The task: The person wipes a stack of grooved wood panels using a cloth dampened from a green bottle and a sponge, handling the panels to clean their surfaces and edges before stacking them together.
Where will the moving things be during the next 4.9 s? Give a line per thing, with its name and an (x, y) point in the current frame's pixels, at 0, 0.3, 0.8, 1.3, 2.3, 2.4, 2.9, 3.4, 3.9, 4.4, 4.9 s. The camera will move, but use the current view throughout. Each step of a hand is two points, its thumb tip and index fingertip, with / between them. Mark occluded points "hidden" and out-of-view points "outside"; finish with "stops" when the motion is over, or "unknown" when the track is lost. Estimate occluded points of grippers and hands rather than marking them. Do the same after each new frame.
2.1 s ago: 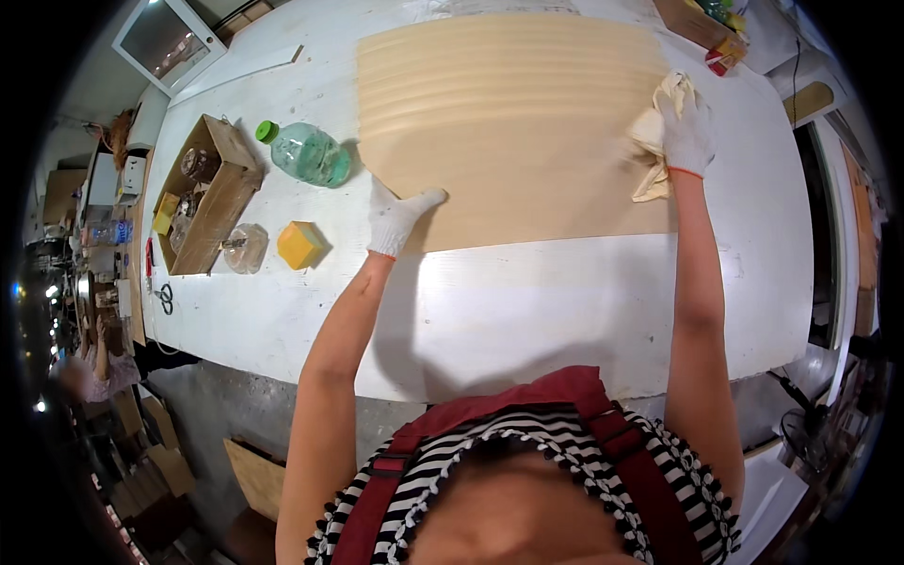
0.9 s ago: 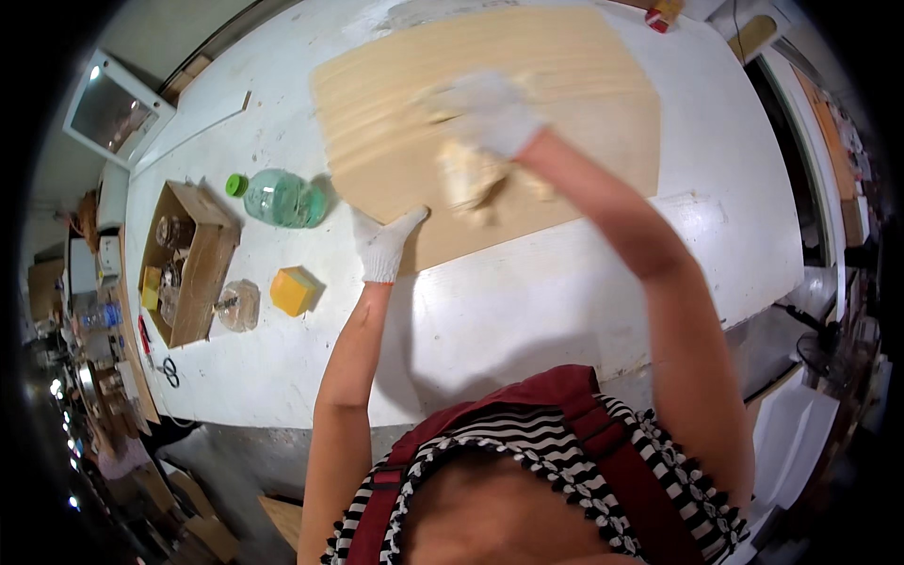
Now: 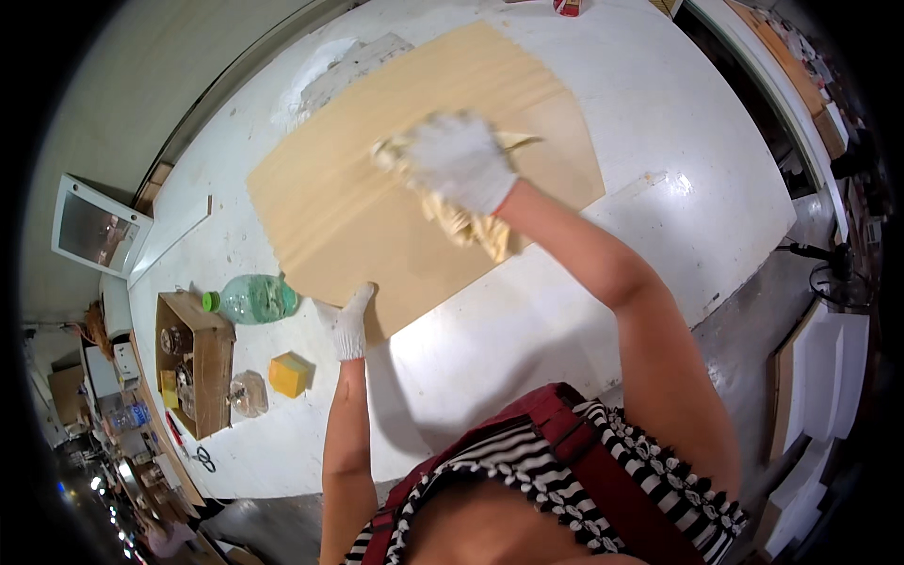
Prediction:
cream cloth: (452, 198) (607, 92) (574, 109) (345, 172) (322, 164) (330, 150) (470, 48) (274, 205) (597, 30) (316, 157) (451, 52)
right hand: (421, 164)/(425, 153) (597, 71)/(600, 55) (585, 89)/(585, 82) (335, 143)/(334, 134) (330, 134)/(333, 126) (335, 130)/(333, 120) (458, 17)/(473, 16) (256, 179)/(272, 173) (585, 19)/(594, 15) (303, 160)/(319, 137) (463, 38)/(468, 36)

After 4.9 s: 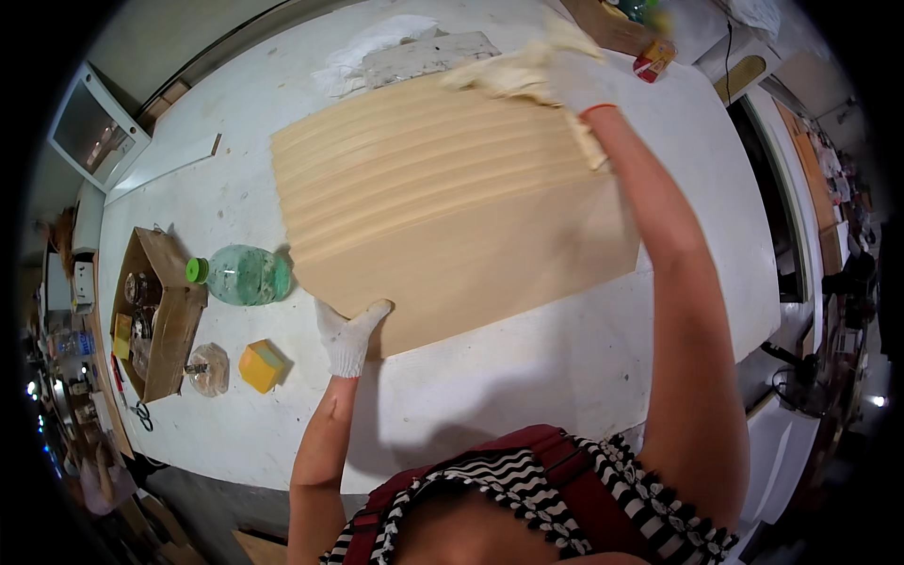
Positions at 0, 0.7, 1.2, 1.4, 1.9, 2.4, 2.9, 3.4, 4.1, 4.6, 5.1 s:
cream cloth: (530, 78) (359, 117) (633, 106) (568, 134) (661, 187) (619, 151) (567, 189) (610, 197) (468, 203) (535, 215) (315, 273)
right hand: (549, 69)/(551, 69) (302, 173)/(322, 156) (641, 95)/(639, 85) (510, 147)/(499, 129) (660, 157)/(665, 153) (589, 181)/(592, 167) (519, 211)/(529, 179) (640, 154)/(636, 156) (456, 243)/(447, 215) (469, 207)/(476, 176) (322, 236)/(309, 208)

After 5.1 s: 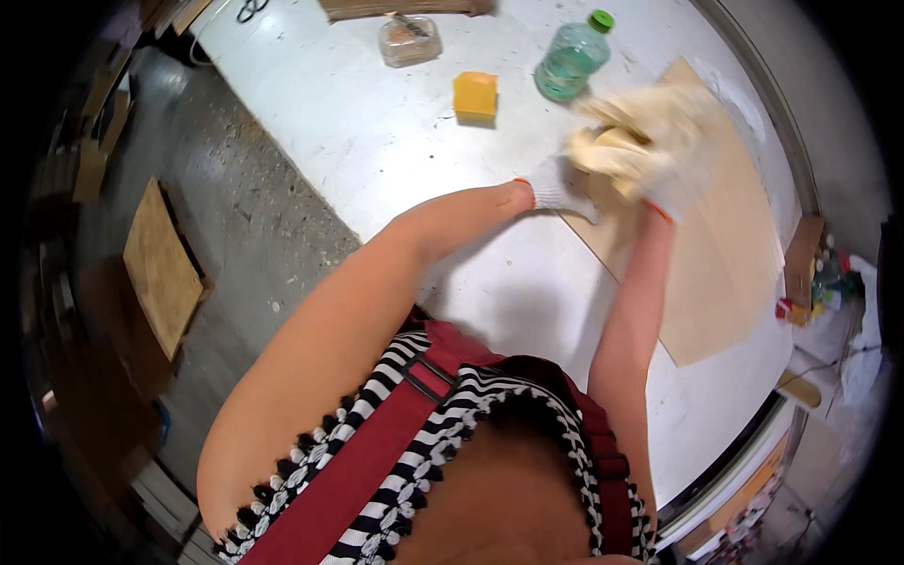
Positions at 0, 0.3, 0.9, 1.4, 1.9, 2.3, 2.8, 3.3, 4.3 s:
cream cloth: (636, 134) (665, 271) (614, 351) stops
yellow sponge block: (476, 96) (476, 96) (470, 90) (588, 207) (704, 183) (651, 107) (627, 90) (766, 328) (759, 314)
left hand: (599, 218)/(606, 146) (595, 216)/(598, 140) (471, 91)/(442, 78) (572, 211)/(551, 159) (624, 205)/(610, 142) (619, 207)/(607, 143) (597, 191)/(584, 132) (612, 200)/(606, 147) (601, 195)/(596, 143)
right hand: (662, 132)/(677, 116) (698, 280)/(709, 269) (645, 345)/(656, 332) (572, 222)/(624, 206) (710, 180)/(732, 174) (647, 111)/(673, 98) (640, 113)/(650, 107) (767, 325)/(780, 326) (769, 315)/(774, 317)

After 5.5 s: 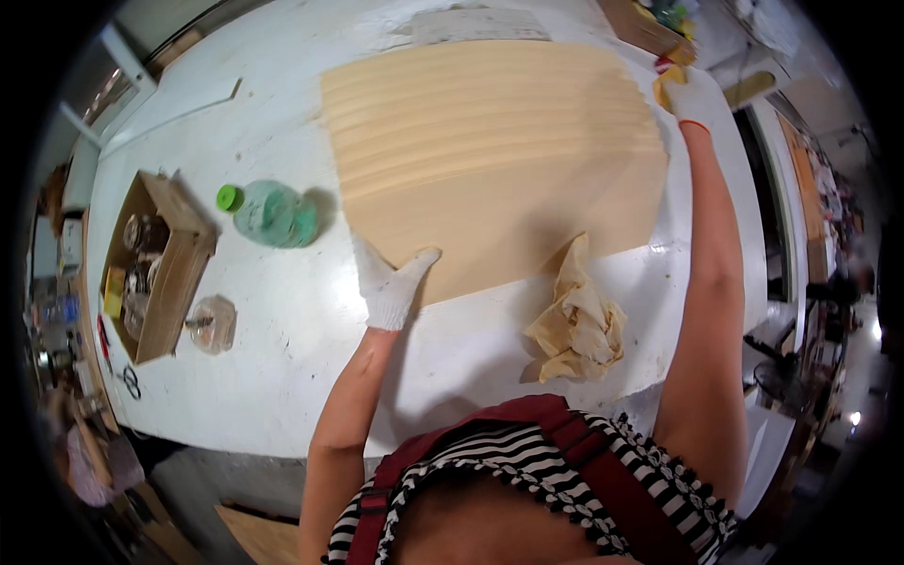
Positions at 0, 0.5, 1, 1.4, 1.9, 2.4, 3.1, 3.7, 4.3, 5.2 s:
yellow sponge block: (668, 86) (313, 88) (567, 45) (627, 56) (309, 82) (310, 64) (613, 55) (621, 53) (637, 51) (391, 42)
right hand: (667, 78)/(677, 75) (315, 103)/(324, 86) (565, 54)/(565, 38) (625, 40)/(637, 43) (307, 72)/(321, 56) (327, 60)/(329, 49) (619, 46)/(627, 29) (621, 52)/(626, 36) (634, 50)/(641, 37) (390, 53)/(402, 41)

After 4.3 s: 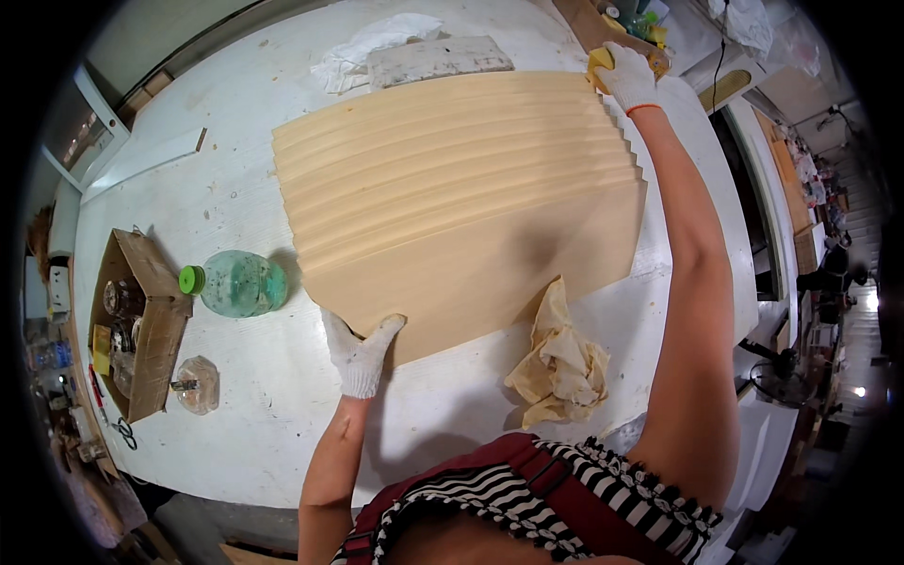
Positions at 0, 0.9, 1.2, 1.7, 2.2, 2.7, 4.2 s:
yellow sponge block: (599, 68) (336, 92) (236, 132) (546, 54) (589, 81) (244, 187) (306, 147)
right hand: (596, 68)/(602, 52) (335, 105)/(348, 89) (234, 146)/(246, 126) (534, 55)/(545, 55) (578, 74)/(597, 72) (246, 194)/(257, 161) (323, 151)/(318, 123)

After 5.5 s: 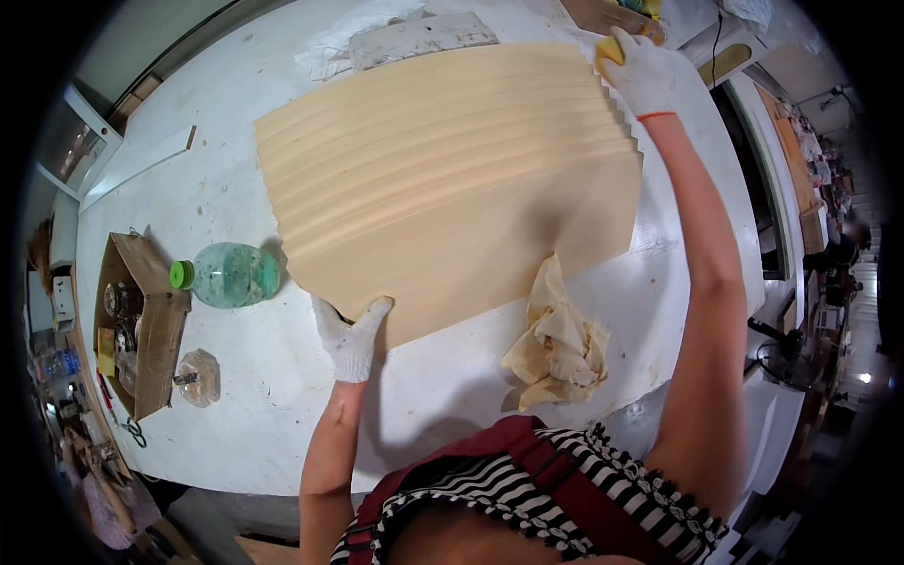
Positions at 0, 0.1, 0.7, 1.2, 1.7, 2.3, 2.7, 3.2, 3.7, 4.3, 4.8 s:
yellow sponge block: (607, 56) (548, 56) (570, 79) (661, 113) (364, 159) (426, 181) (656, 130) (273, 260) (386, 186) (292, 218) (258, 176)
left hand: (384, 302)/(341, 277) (384, 303)/(340, 278) (376, 303)/(334, 281) (377, 297)/(339, 274) (394, 292)/(338, 259) (387, 294)/(340, 264) (384, 295)/(339, 267) (387, 297)/(343, 266) (391, 294)/(333, 257) stops
right hand: (597, 60)/(606, 32) (542, 68)/(549, 36) (557, 105)/(561, 77) (664, 108)/(676, 97) (368, 183)/(373, 139) (430, 204)/(420, 161) (662, 127)/(678, 110) (286, 270)/(283, 216) (398, 199)/(387, 164) (320, 217)/(292, 189) (266, 178)/(238, 155)

